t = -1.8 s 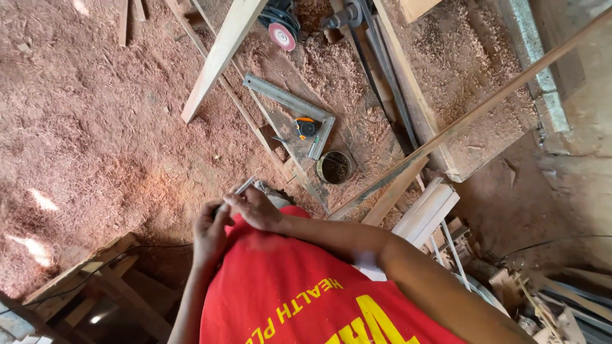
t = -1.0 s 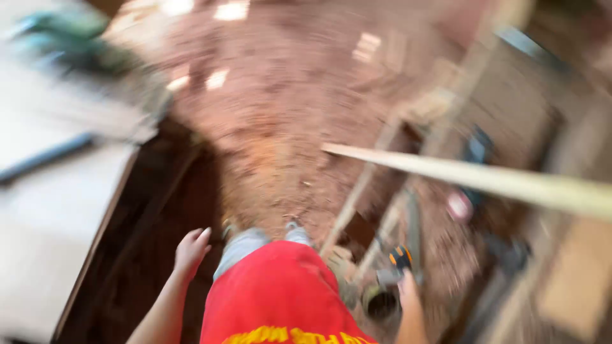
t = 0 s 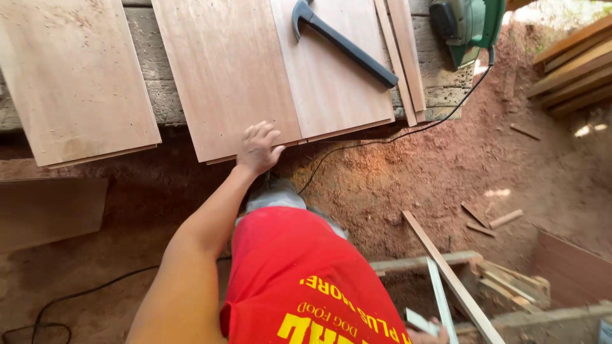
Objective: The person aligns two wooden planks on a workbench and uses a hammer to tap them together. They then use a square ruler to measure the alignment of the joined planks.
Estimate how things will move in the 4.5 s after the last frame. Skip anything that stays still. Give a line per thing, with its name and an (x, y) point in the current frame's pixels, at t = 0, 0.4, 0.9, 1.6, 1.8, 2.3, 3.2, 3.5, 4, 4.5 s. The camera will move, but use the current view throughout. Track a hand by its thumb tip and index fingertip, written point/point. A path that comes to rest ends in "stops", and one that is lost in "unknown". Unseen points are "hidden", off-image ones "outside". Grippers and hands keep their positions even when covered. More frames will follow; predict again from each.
metal try square ruler: (427, 289) (433, 225) (292, 175) (287, 176) (287, 175) (288, 173) (287, 168) (287, 170) (289, 171) (296, 172)
black claw hammer: (339, 41) (339, 41) (339, 41) (339, 41) (339, 41) (339, 41) (320, 6) outside outside (412, 64)
thin metal nail: hidden hidden hidden hidden hidden hidden hidden hidden outside (433, 75)
left hand: (282, 149)/(277, 133) (292, 145)/(297, 123) (228, 196)/(229, 199) (237, 189)/(241, 191) (238, 189)/(240, 191) (253, 183)/(245, 185) (254, 184)/(245, 187) (254, 184)/(246, 188) (256, 186)/(248, 189) (260, 187)/(251, 190)

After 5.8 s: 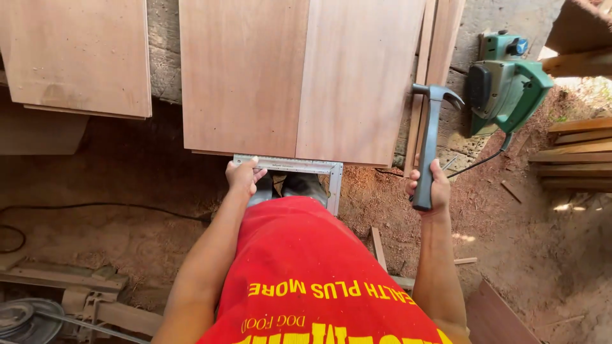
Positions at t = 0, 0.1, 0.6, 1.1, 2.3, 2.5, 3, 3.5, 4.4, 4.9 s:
metal try square ruler: (298, 166) (298, 168) (300, 166) (302, 166) (298, 163) (299, 164) (302, 159) (301, 172) (298, 175) (270, 168)
black claw hammer: (429, 141) (421, 142) (416, 180) (423, 184) (357, 89) (356, 88) (357, 99) (367, 39) outside (367, 60)
thin metal nail: (447, 164) (438, 166) (435, 204) (443, 208) (374, 140) (363, 124) (377, 158) (377, 81) (404, 28) (375, 113)
left hand: (256, 161)/(246, 160) (256, 160)/(245, 159) (259, 161)/(249, 161) (260, 159)/(251, 159) (256, 159)/(246, 160) (256, 158)/(247, 159) (259, 153)/(250, 155) (259, 163)/(252, 164) (256, 167)/(247, 169) (218, 173)/(214, 171)
right hand: (435, 160)/(416, 158) (432, 160)/(413, 158) (429, 200)/(410, 197) (430, 205)/(411, 201) (366, 146)/(383, 134) (358, 131)/(378, 115) (354, 170)/(359, 170) (353, 90)/(353, 95) (372, 38)/(373, 44) (363, 114)/(371, 121)

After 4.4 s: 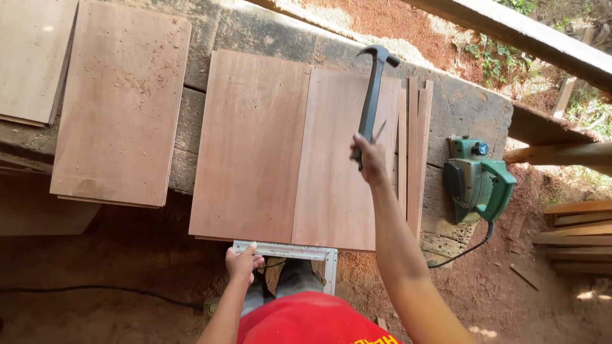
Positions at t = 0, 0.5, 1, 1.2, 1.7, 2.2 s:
metal try square ruler: (295, 251) (267, 245) (257, 183) (271, 167) (282, 113) (275, 80)
black claw hammer: (370, 103) (353, 152) (364, 150) stops
thin metal nail: (380, 131) (363, 195) (351, 174) (347, 166) (334, 143) (283, 148)
left hand: (254, 244)/(246, 245) (219, 252)/(214, 250) (202, 200)/(196, 200) (217, 172)/(212, 170) (238, 107)/(229, 105) (256, 95)/(264, 101)
right hand: (355, 138)/(356, 142) (352, 196)/(360, 201) (355, 194)/(357, 191) (309, 198)/(319, 185) (309, 149)/(315, 151) (270, 148)/(282, 124)

